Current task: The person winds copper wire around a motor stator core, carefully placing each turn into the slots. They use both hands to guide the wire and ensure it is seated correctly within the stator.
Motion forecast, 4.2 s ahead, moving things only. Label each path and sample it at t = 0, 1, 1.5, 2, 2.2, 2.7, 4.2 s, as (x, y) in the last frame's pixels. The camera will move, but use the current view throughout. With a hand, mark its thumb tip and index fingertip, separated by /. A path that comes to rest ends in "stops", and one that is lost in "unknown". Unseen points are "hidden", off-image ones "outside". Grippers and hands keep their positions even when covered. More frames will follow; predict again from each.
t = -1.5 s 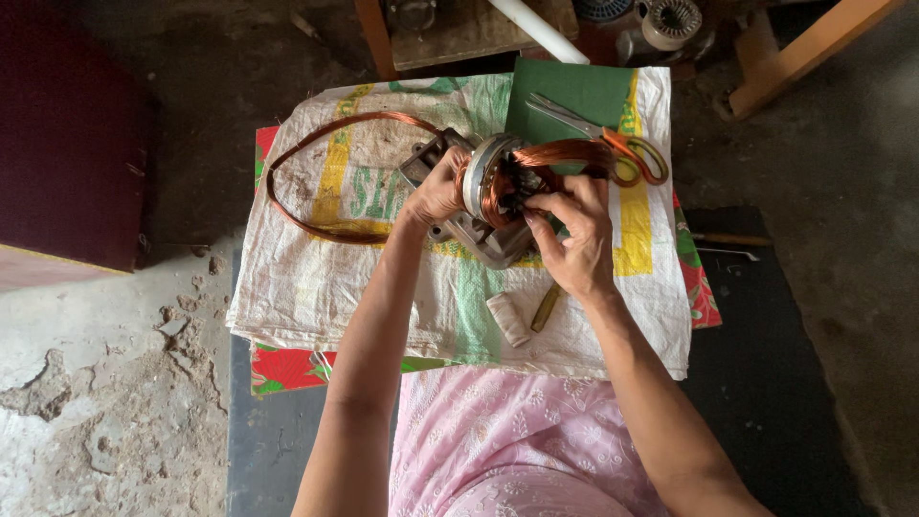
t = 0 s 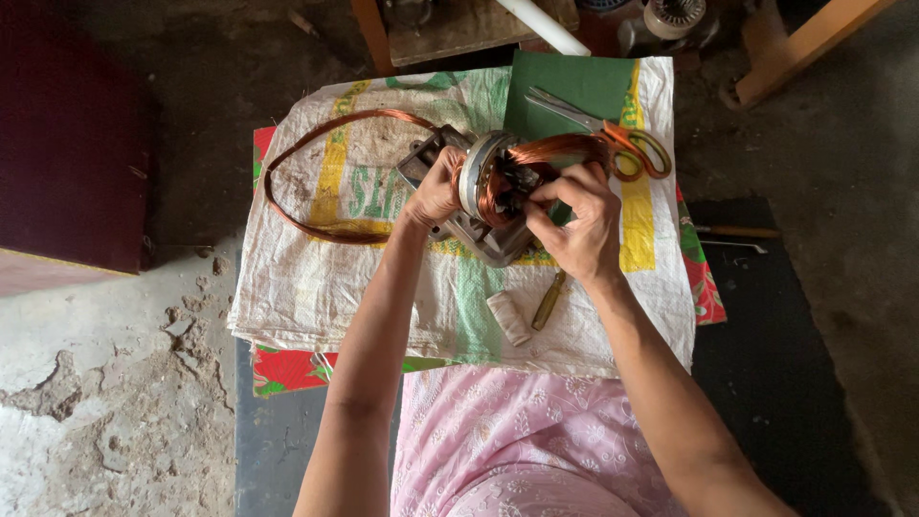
copper wire coil bundle: (559, 151) (561, 151) (560, 153) (559, 150) (560, 151) (557, 145) (535, 176)
left hand: (489, 189)/(486, 186) (489, 186)/(492, 181) (476, 176)/(478, 171) (494, 185)/(495, 178) (492, 186)/(494, 180) (492, 187)/(491, 182) (502, 112)/(489, 119)
right hand: (530, 205)/(539, 200) (533, 205)/(538, 197) (529, 204)/(539, 198) (524, 200)/(557, 152) (525, 201)/(550, 152) (531, 216)/(560, 163) (551, 167)/(542, 164)

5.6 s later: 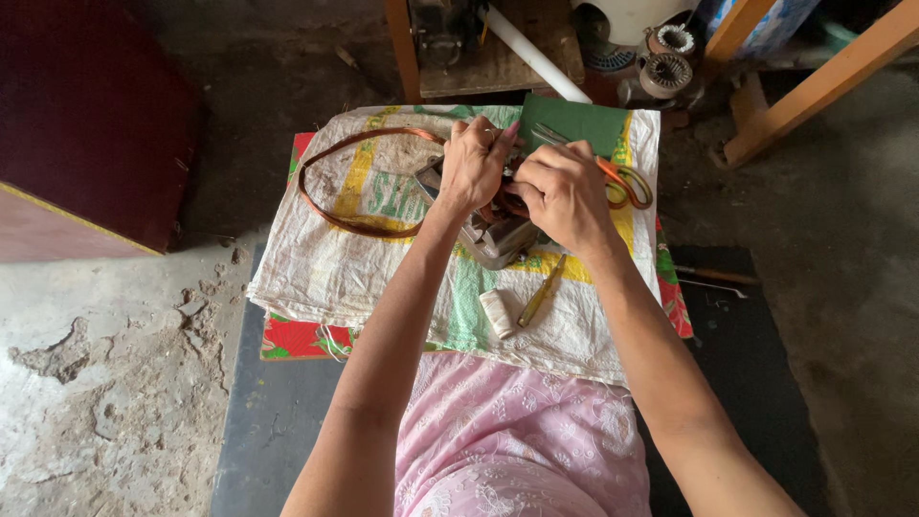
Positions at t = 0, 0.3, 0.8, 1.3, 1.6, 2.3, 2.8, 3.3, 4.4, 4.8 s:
copper wire coil bundle: (518, 178) (525, 184) (538, 174) (557, 167) (558, 163) (554, 157) (554, 160) (558, 161) stops
right hand: (516, 183)/(520, 181) (526, 174)/(532, 171) (528, 159)/(533, 154) (528, 222)/(538, 194) (526, 213)/(526, 193) (524, 201)/(526, 183) (510, 220)/(510, 184) (506, 196)/(500, 185) (517, 234)/(507, 204) (518, 235)/(506, 204)

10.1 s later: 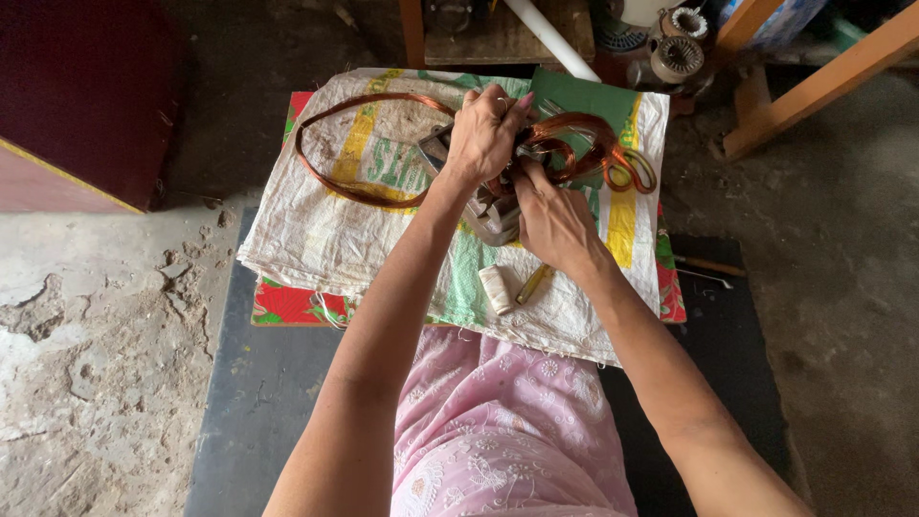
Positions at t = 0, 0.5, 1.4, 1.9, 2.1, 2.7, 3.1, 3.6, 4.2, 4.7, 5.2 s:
copper wire coil bundle: (572, 141) (572, 141) (559, 160) (554, 168) (562, 162) stops
right hand: (531, 207)/(526, 184) (532, 214)/(525, 182) (589, 146)/(599, 106) (571, 156)/(570, 141) (588, 168)/(609, 142) (512, 227)/(530, 183) (510, 217)/(515, 193) (515, 213)/(513, 188) (509, 213)/(510, 185) (510, 198)/(506, 180) (513, 211)/(521, 182)

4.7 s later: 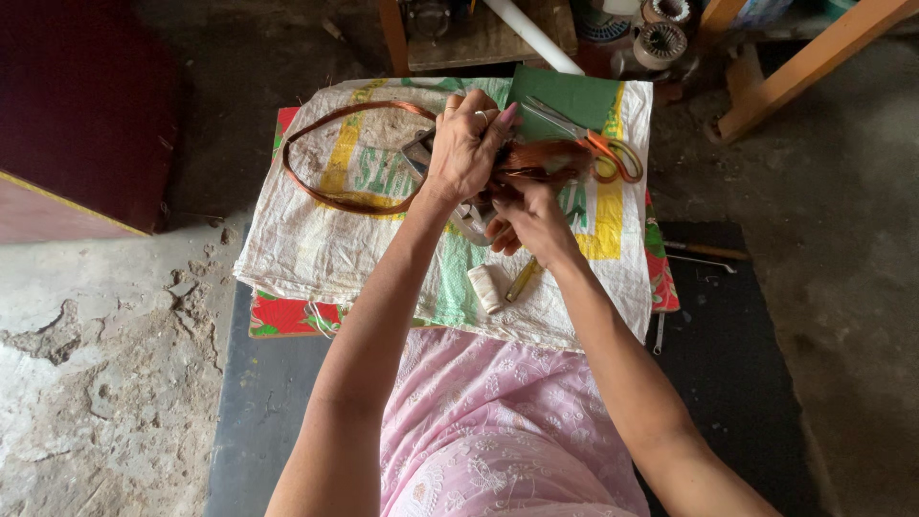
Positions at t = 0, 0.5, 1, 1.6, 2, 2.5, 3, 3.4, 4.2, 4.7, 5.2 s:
copper wire coil bundle: (544, 161) (546, 159) (521, 173) (534, 172) (536, 185) (537, 201) (533, 205) (529, 197) (527, 198) (550, 200) (545, 198)
right hand: (495, 199)/(491, 181) (498, 212)/(503, 182) (521, 172)/(520, 138) (554, 160)/(549, 154) (563, 180)/(556, 171) (565, 215)/(551, 203) (554, 214)/(539, 204) (532, 209)/(529, 185) (505, 220)/(515, 212) (522, 246)/(532, 235) (509, 235)/(520, 217)

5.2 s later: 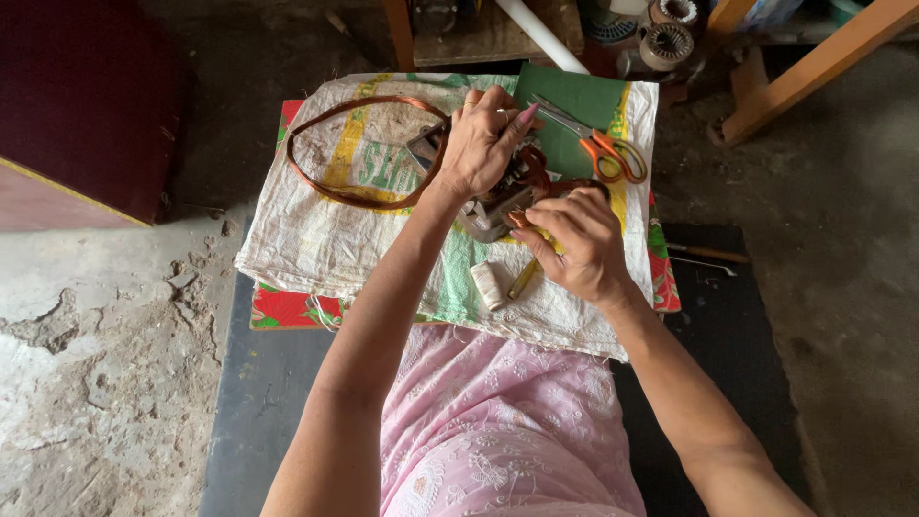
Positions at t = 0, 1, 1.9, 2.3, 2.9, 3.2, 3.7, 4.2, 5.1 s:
copper wire coil bundle: (554, 195) (547, 181) (544, 177) stops
right hand: (517, 232)/(528, 214) (533, 235)/(541, 224) (514, 196)/(517, 196) (516, 191)/(521, 182) (514, 193)/(520, 186) (515, 193)/(519, 183) (515, 193)/(518, 190) (507, 196)/(506, 200) (516, 194)/(509, 200)

